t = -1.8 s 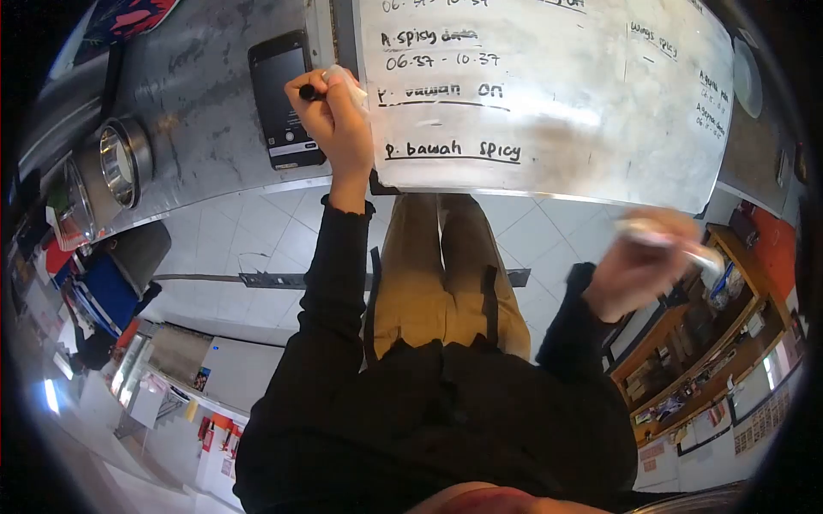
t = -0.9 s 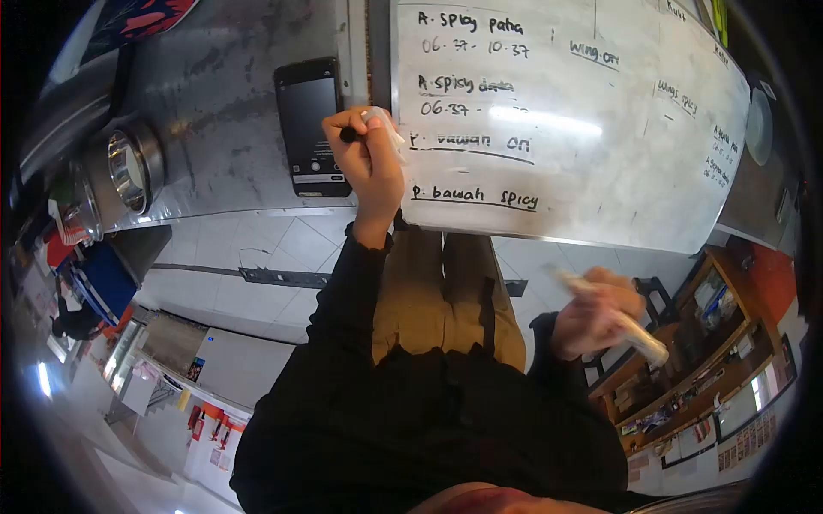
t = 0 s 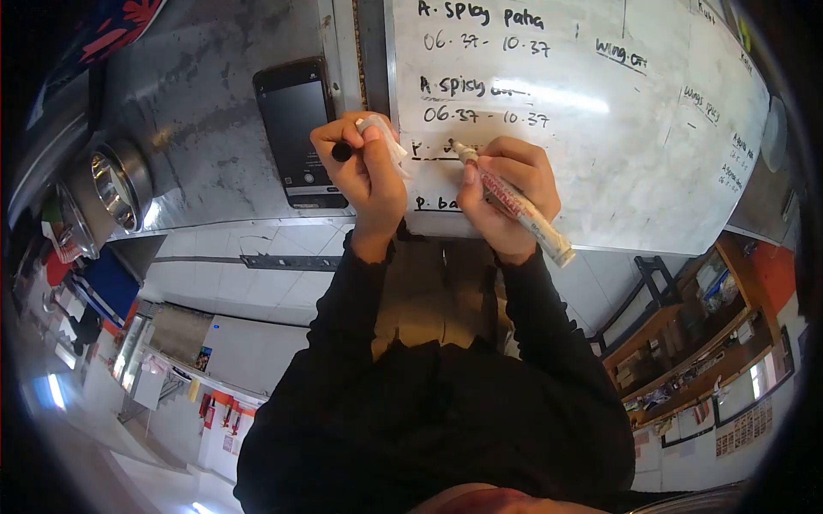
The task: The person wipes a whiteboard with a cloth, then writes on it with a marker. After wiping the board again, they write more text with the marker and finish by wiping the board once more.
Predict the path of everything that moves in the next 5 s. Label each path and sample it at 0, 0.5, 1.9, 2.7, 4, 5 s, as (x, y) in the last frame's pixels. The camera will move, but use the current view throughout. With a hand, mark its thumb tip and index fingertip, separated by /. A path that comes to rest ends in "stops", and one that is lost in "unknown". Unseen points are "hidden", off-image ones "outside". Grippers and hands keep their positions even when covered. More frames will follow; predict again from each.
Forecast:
white-barrelled marker: (514, 203) (518, 206) (536, 237) (536, 261) (637, 267) (606, 226)
crumpled white wiping cloth: (387, 141) (389, 141) (385, 148) (404, 169) (417, 189) (586, 197)
black marker cap: (342, 152) (343, 152) (337, 156) (320, 218) (336, 230) (426, 247)
left hand: (371, 128)/(355, 134) (373, 127)/(357, 135) (368, 134)/(354, 139) (387, 172)/(339, 196) (402, 185)/(362, 204) (490, 225)/(446, 235)
right hand: (466, 165)/(487, 157) (465, 168)/(488, 161) (491, 201)/(518, 198) (502, 246)/(523, 228) (622, 245)/(636, 232) (590, 197)/(599, 203)

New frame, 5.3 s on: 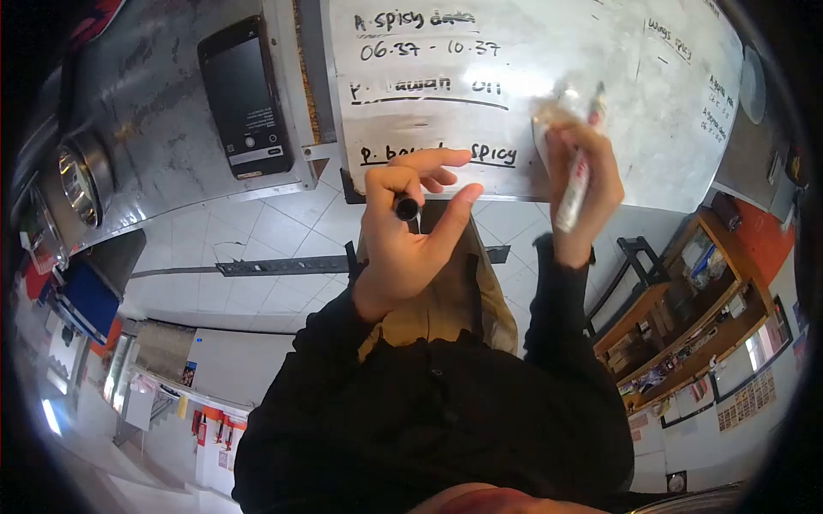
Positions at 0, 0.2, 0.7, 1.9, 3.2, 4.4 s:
white-barrelled marker: (580, 164) (552, 215) (476, 142) (480, 140) (465, 145) (428, 138)
crumpled white wiping cloth: (550, 122) (474, 196) (315, 149) stops
black marker cap: (406, 208) (419, 209) (274, 173) (282, 178) stops
left hand: (476, 196)/(420, 192) (489, 219)/(429, 202) (296, 137)/(284, 149) (304, 136)/(289, 146) (306, 133)/(293, 146) (310, 136)/(293, 149)
right hand: (556, 136)/(569, 137) (509, 203)/(544, 195) (409, 111)/(432, 88) (418, 104)/(446, 93) (403, 108)/(431, 93) (374, 115)/(389, 91)

